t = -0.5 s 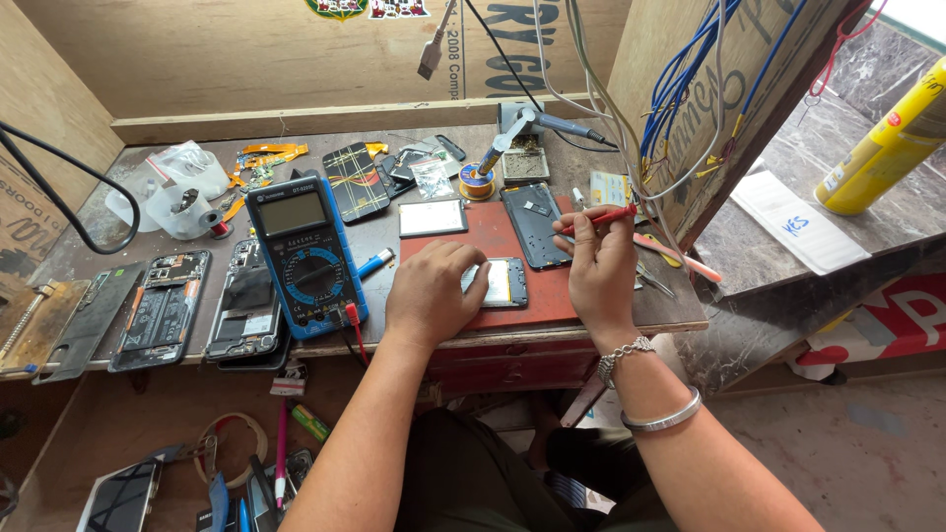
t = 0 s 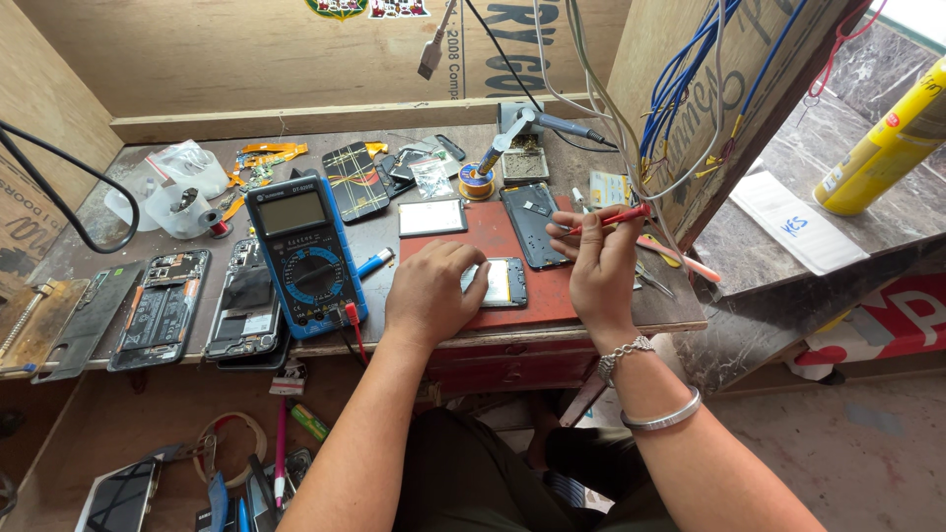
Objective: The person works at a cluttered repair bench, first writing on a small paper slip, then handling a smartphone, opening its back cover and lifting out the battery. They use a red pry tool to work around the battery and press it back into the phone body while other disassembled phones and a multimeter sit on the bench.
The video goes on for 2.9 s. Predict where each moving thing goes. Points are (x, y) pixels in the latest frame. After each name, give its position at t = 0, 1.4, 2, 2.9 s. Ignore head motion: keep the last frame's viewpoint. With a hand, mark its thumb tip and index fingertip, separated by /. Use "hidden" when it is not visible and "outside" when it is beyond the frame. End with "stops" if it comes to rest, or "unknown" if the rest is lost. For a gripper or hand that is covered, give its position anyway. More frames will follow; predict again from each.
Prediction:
opened smartphone with exposed battery bay: (494, 282) (479, 286) (473, 272) (476, 274)
red precision screwdriver: (612, 219) (588, 222) stops
left hand: (484, 266)/(475, 269) (448, 298)/(494, 271) (507, 309)/(510, 291) (505, 308)/(506, 290)
right hand: (591, 215)/(592, 215) (573, 222)/(574, 218) stops

